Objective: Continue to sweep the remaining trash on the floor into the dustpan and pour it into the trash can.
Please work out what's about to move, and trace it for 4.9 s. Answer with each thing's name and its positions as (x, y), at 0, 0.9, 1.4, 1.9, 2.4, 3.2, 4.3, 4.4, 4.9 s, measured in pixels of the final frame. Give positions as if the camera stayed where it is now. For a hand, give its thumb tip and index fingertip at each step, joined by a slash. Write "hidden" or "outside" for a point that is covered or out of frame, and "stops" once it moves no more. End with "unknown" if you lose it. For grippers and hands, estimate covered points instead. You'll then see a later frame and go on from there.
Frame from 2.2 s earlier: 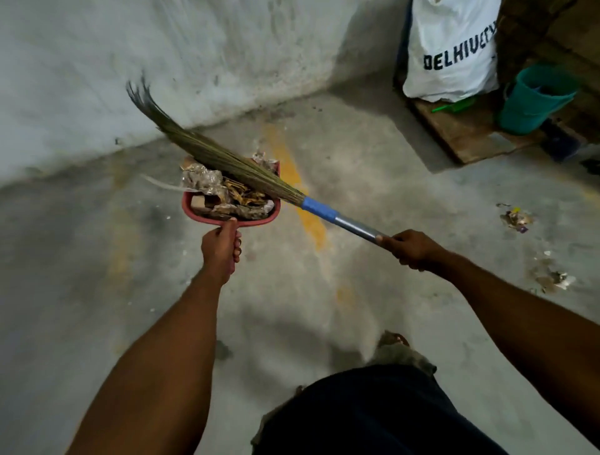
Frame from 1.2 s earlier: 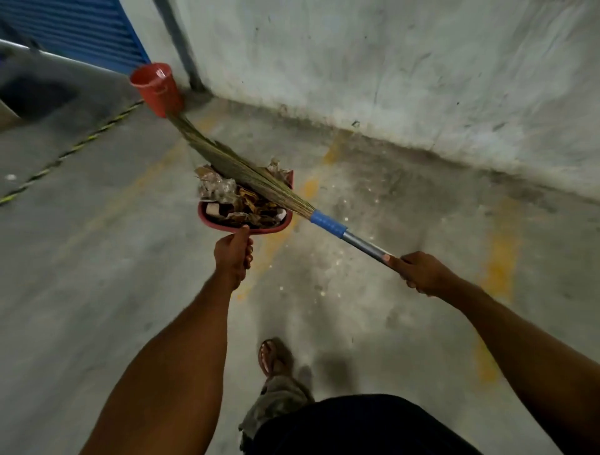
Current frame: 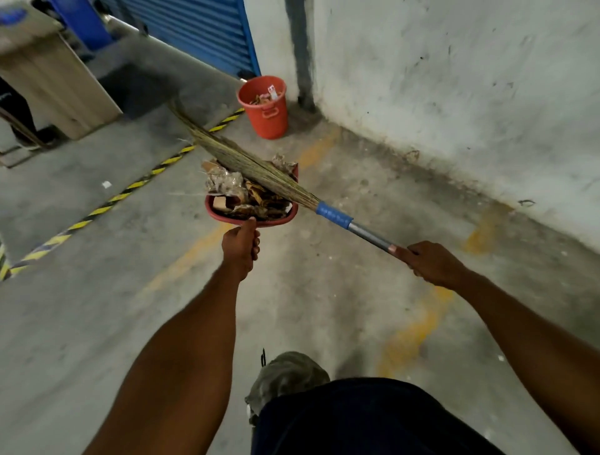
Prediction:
pink plastic dustpan: (251, 205) (227, 79) (228, 50) (245, 67) (248, 72) (236, 46) (256, 89) (266, 102) (333, 168)
grass broom with blue and silver handle: (330, 213) (273, 86) (266, 53) (269, 63) (277, 61) (269, 42) (282, 102) (291, 117) (346, 217)
large pile of cardboard and wrapper scraps: (247, 192) (236, 105) (235, 85) (255, 102) (268, 103) stops
left hand: (256, 221)/(260, 237) (228, 89)/(229, 97) (229, 60)/(230, 65) (244, 72)/(243, 74) (247, 75)/(246, 70) (238, 54)/(234, 63) (251, 107)/(244, 113) (258, 119)/(251, 125) (317, 188)/(305, 196)
right hand: (391, 246)/(416, 269) (301, 96)/(317, 114) (291, 62)/(305, 71) (281, 67)/(288, 74) (285, 64)/(291, 68) (282, 53)/(283, 66) (267, 132)/(264, 160) (271, 149)/(266, 178) (300, 268)/(277, 294)

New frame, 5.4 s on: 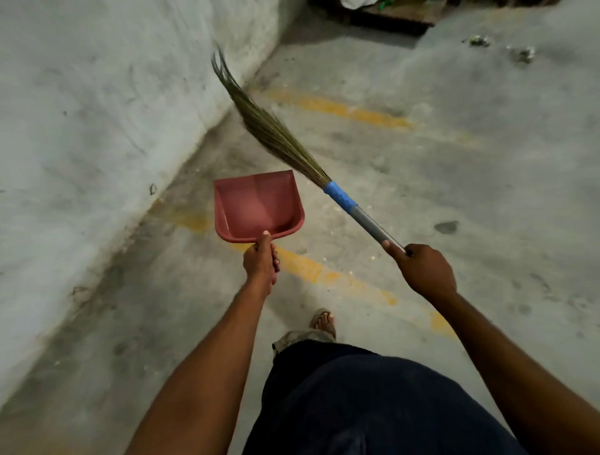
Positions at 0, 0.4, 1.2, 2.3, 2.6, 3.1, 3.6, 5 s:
pink plastic dustpan: (259, 207) (326, 132) (448, 21) outside outside outside outside outside
grass broom with blue and silver handle: (337, 193) (408, 122) (522, 15) outside outside outside outside outside
small pile of crumpled paper and cardboard scraps: (502, 48) (502, 48) (502, 48) (502, 48) (502, 48) (502, 48) (502, 48) (535, 31)
left hand: (268, 234)/(277, 250) (328, 158)/(330, 171) (444, 43)/(445, 53) outside outside outside outside outside
right hand: (386, 239)/(410, 270) (444, 169)/(453, 203) (536, 50)/(532, 76) outside outside outside outside outside

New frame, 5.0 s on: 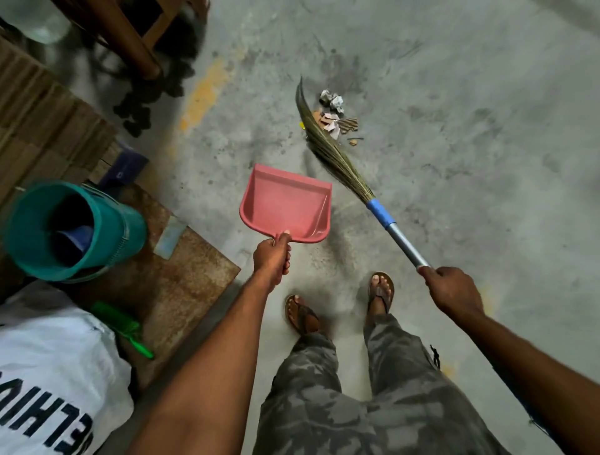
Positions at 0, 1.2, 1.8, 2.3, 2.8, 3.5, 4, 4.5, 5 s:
pink plastic dustpan: (286, 205) (311, 157) (317, 170) (322, 172) (336, 171) (351, 149) (401, 129) (468, 198) outside
grass broom with blue and silver handle: (378, 209) (373, 154) (376, 163) (367, 173) (391, 172) (423, 182) (514, 173) (595, 297) outside
small pile of crumpled paper and cardboard scraps: (332, 116) (301, 122) (297, 150) (303, 151) (322, 153) (323, 146) (337, 127) (372, 135) (496, 195)
left hand: (288, 233)/(290, 251) (303, 165)/(304, 173) (307, 175)/(306, 184) (316, 178)/(315, 187) (327, 181)/(326, 189) (344, 168)/(343, 180) (388, 173)/(388, 190) (438, 241)/(431, 264) outside
right hand: (421, 265)/(430, 291) (404, 177)/(413, 185) (408, 189)/(416, 197) (400, 196)/(408, 202) (417, 199)/(424, 210) (462, 223)/(470, 239) (565, 258)/(570, 291) outside outside

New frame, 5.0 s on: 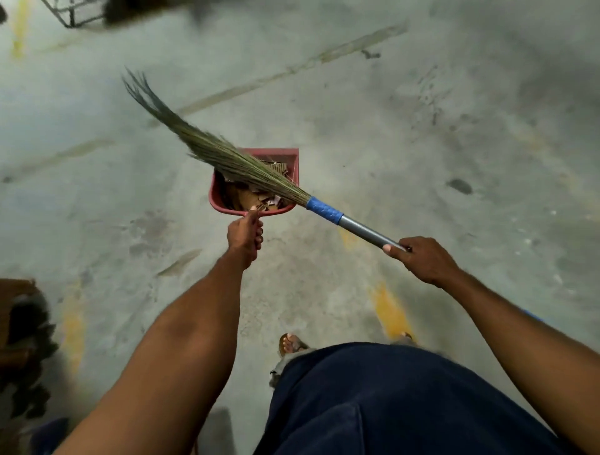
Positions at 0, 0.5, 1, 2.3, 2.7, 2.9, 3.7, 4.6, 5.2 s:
pink plastic dustpan: (255, 184) (425, 126) (582, 68) outside outside outside outside outside outside
grass broom with blue and silver handle: (321, 208) (490, 169) outside outside outside outside outside outside outside
small pile of crumpled paper and cardboard scraps: (257, 192) (393, 142) (530, 97) outside outside outside outside outside outside
left hand: (258, 210)/(261, 225) (420, 152)/(420, 167) (561, 96)/(550, 108) outside outside outside outside outside outside
right hand: (385, 244)/(409, 263) (557, 220)/(571, 248) outside outside outside outside outside outside outside

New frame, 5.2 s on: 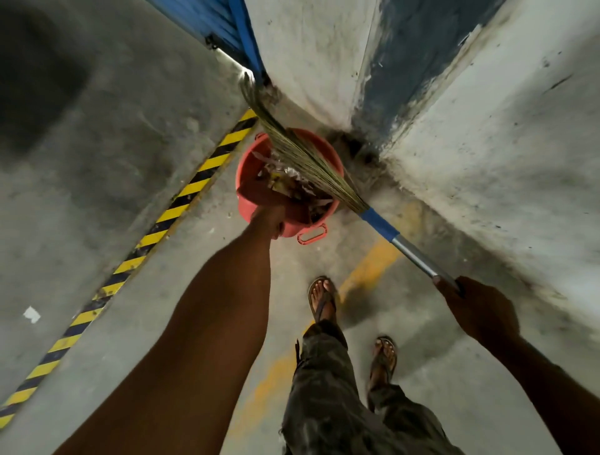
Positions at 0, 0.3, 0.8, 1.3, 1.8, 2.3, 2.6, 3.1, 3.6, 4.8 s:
pink plastic dustpan: (272, 202) (265, 194) (251, 188) (260, 274) (257, 417) outside outside outside outside outside
grass broom with blue and silver handle: (377, 221) (374, 237) (389, 246) (427, 305) (441, 448) outside outside outside outside outside
small pile of crumpled paper and cardboard scraps: (289, 184) (297, 193) (297, 193) (297, 193) (297, 193) (297, 193) (297, 193) (297, 193) (297, 193) hidden
left hand: (283, 211)/(280, 218) (284, 201)/(277, 206) (268, 201)/(264, 215) (271, 285)/(279, 307) (274, 432)/outside outside outside outside outside outside
right hand: (438, 278)/(458, 303) (443, 293)/(462, 318) (456, 304)/(473, 330) (489, 369)/(502, 406) outside outside outside outside outside outside

